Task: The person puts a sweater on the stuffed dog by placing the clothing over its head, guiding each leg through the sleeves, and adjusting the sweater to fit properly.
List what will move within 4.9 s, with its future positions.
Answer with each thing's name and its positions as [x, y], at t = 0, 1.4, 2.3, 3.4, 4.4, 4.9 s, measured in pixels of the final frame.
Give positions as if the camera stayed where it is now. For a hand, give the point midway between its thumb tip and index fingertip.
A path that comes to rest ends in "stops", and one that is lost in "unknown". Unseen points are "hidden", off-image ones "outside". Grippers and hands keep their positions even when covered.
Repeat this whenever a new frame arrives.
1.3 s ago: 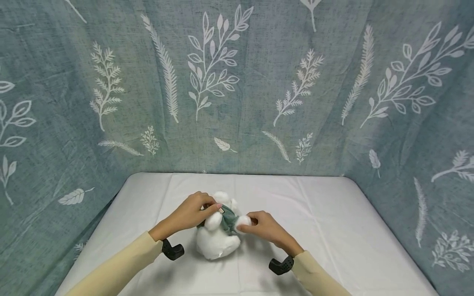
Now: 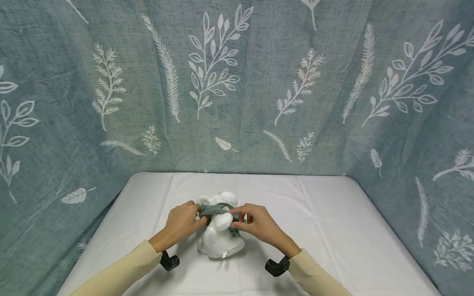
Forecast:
white stuffed dog: [221, 229] [220, 230] [220, 227] [217, 225] [216, 224] [214, 222]
left hand: [210, 215] [222, 208] [219, 202] [210, 204] [214, 203] [216, 203]
right hand: [235, 217] [226, 214] [227, 206] [230, 212] [232, 217] [234, 205]

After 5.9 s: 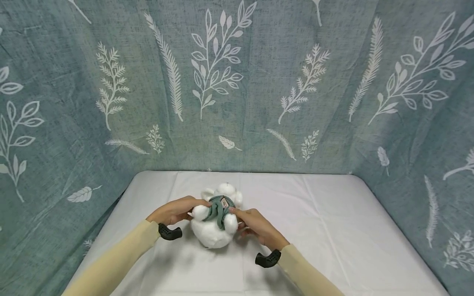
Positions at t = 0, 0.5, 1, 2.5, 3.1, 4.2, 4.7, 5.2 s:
white stuffed dog: [216, 219] [227, 201] [227, 207] [231, 213] [230, 214] stops
small green sweater: [218, 209] [225, 213] [228, 221] [230, 225] [233, 224] [231, 222] [228, 220] [234, 219]
left hand: [218, 206] [225, 199] [229, 203] [247, 193] [244, 198] [238, 201] [237, 202] [233, 201]
right hand: [237, 213] [239, 204] [244, 205] [254, 211] [253, 213] [251, 209] [245, 210] [261, 220]

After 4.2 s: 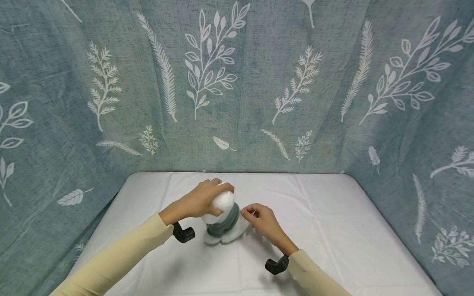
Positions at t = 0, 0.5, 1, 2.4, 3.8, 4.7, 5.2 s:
right hand: [246, 209] [240, 210] [256, 220] [246, 225] [241, 221] [243, 203] [250, 211]

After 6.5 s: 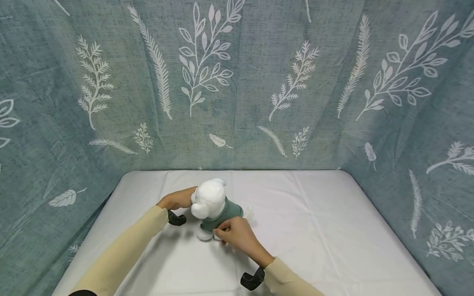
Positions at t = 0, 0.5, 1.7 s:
white stuffed dog: [217, 208] [218, 208] [234, 202]
small green sweater: [225, 215] [226, 214] [234, 218]
left hand: [220, 196] [222, 194] [232, 206]
right hand: [221, 228] [222, 226] [250, 207]

